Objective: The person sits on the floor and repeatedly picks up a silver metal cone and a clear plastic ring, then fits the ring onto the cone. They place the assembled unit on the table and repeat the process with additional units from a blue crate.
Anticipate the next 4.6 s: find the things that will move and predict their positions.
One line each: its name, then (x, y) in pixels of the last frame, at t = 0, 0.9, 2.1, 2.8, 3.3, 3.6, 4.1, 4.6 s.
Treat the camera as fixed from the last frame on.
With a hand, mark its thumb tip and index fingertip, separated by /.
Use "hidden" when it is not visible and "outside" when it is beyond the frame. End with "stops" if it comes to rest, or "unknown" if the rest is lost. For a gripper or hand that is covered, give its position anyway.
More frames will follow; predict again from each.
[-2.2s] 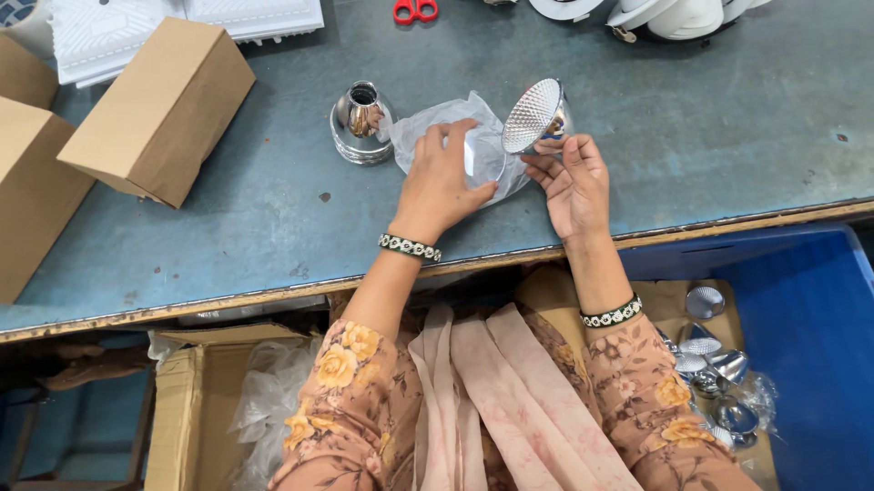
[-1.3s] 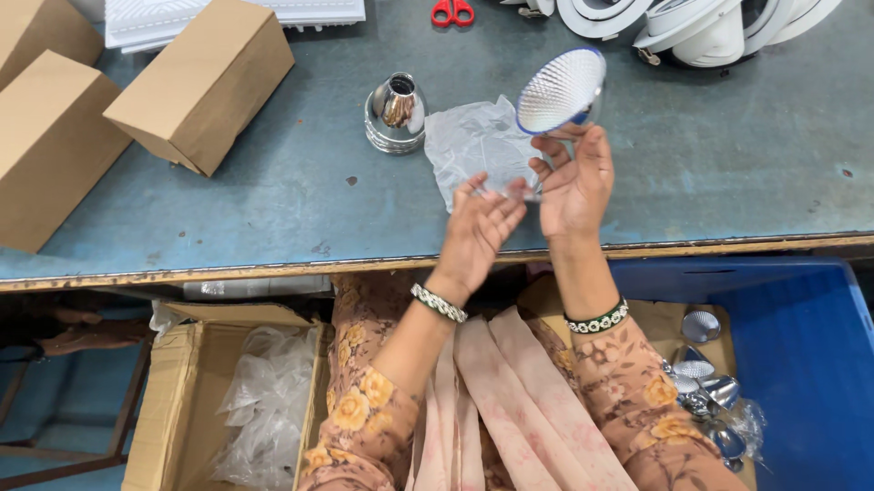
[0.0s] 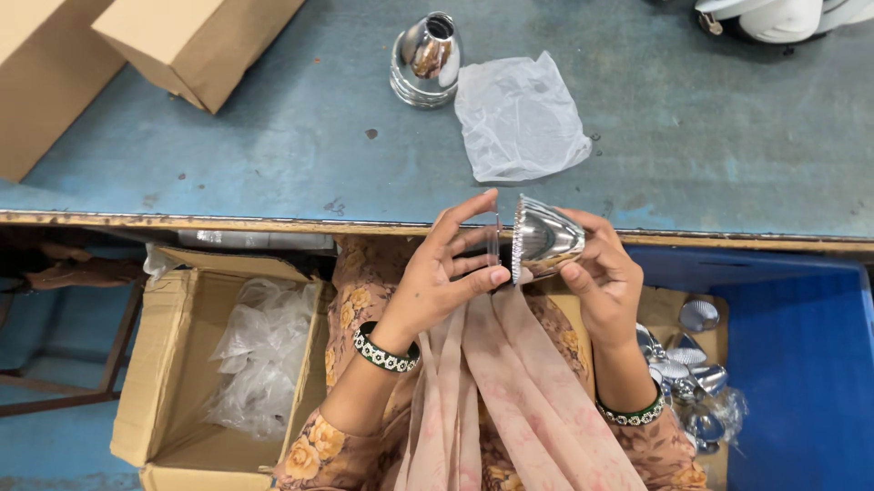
silver reflector cone: (545, 240) (533, 242) (516, 253) (512, 262) (502, 291) (514, 289) (517, 277) (512, 271)
clear plastic ring lens: (496, 237) (502, 239) (487, 252) (481, 262) (485, 285) (495, 279) (513, 254) (508, 267)
left hand: (502, 277)/(486, 195) (503, 286)/(497, 207) (492, 303)/(483, 220) (491, 320)/(479, 236) (466, 321)/(491, 251) (484, 311)/(504, 248) (480, 285)/(495, 247) (507, 323)/(492, 274)
right hand: (565, 267)/(562, 264) (549, 279)/(556, 268) (535, 292)/(540, 278) (536, 302)/(564, 260) (544, 335)/(512, 242) (557, 310)/(516, 243) (505, 325)/(537, 238) (517, 317)/(537, 237)

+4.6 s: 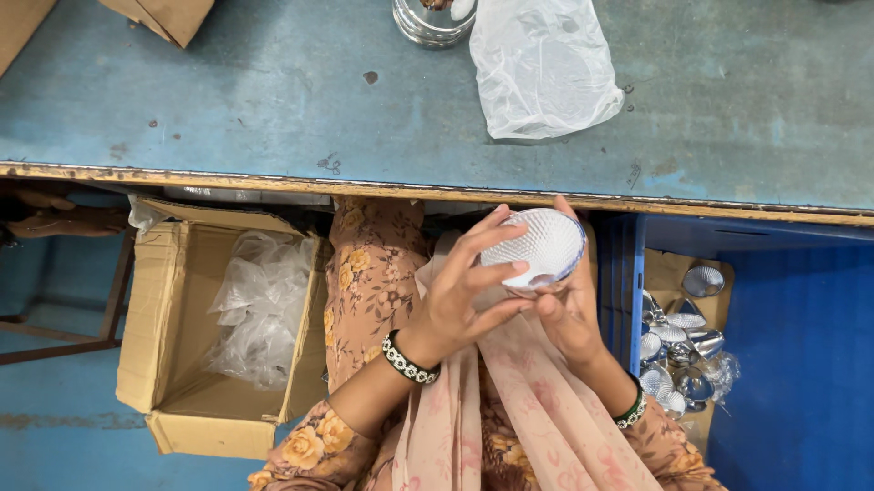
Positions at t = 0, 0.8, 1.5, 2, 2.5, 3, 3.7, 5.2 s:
silver reflector cone: (537, 251) (524, 284) (516, 286) (532, 266) (519, 285) (516, 287) (502, 271) (509, 275)
clear plastic ring lens: (533, 247) (513, 283) (505, 286) (526, 261) (518, 278) (516, 280) (502, 249) (511, 252)
left hand: (529, 308)/(517, 258) (523, 345)/(531, 248) (512, 344)/(523, 259) (530, 305)/(530, 246) (510, 300)/(526, 266) (504, 296)/(520, 269) (484, 288)/(479, 245) (481, 280)/(488, 227)
right hand: (543, 307)/(564, 208) (522, 335)/(543, 248) (521, 329)/(528, 253) (502, 299)/(552, 242) (533, 293)/(530, 261) (531, 287)/(531, 262) (507, 294)/(530, 237) (555, 266)/(531, 254)

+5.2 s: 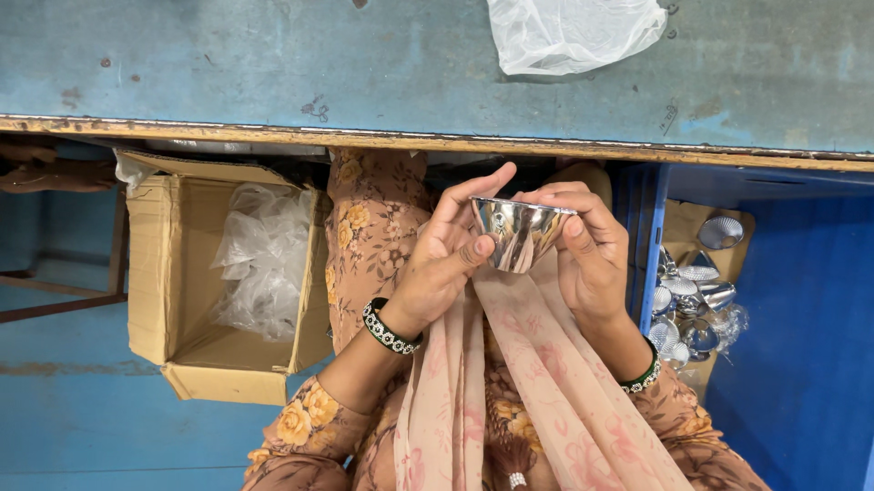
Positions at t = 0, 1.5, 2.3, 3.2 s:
silver reflector cone: (520, 232) (525, 221) (531, 221) (713, 285)
clear plastic ring lens: (523, 206) (526, 197) (533, 195) (709, 285)
left hand: (488, 240)/(497, 176) (498, 236)/(494, 163) (509, 241)/(500, 165) (535, 252)/(534, 207)
right hand: (573, 222)/(546, 207) (573, 231)/(562, 179) (576, 231)/(566, 179) (693, 284)/(705, 294)

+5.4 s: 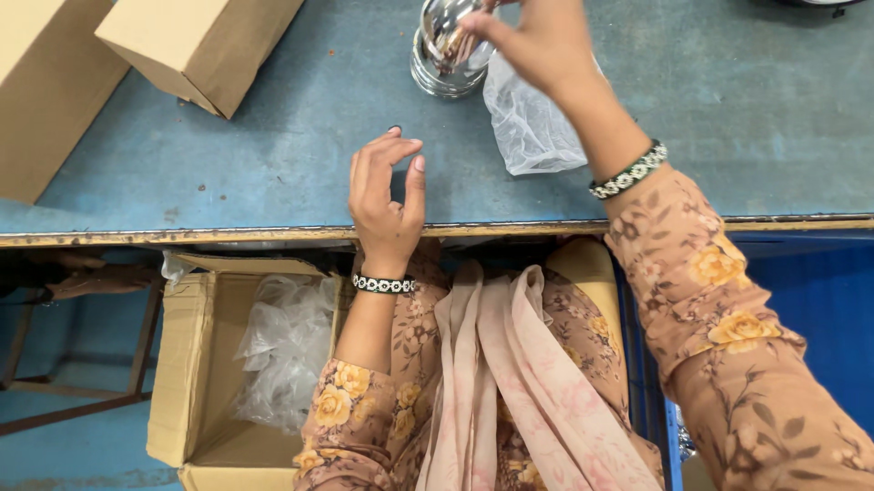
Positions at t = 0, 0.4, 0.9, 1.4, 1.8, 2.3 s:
silver reflector cone: (455, 30) (723, 63) (722, 124) (726, 139) (722, 138) (738, 110)
clear plastic ring lens: hidden hidden hidden (568, 149) (580, 156) (546, 176)
translucent plastic bag: (539, 112) (539, 112) (539, 112) (548, 127) (555, 142) (573, 168)
left hand: (418, 156)/(415, 145) (425, 159)/(421, 147) (586, 157)/(592, 105) (574, 183)/(590, 116) (585, 192)/(596, 126) (549, 171)/(559, 119)
right hand: (487, 13)/(502, 4) (750, 90)/(710, 74) (741, 159)/(706, 139) (739, 175)/(711, 153) (735, 174)/(711, 153) (757, 147)/(723, 125)

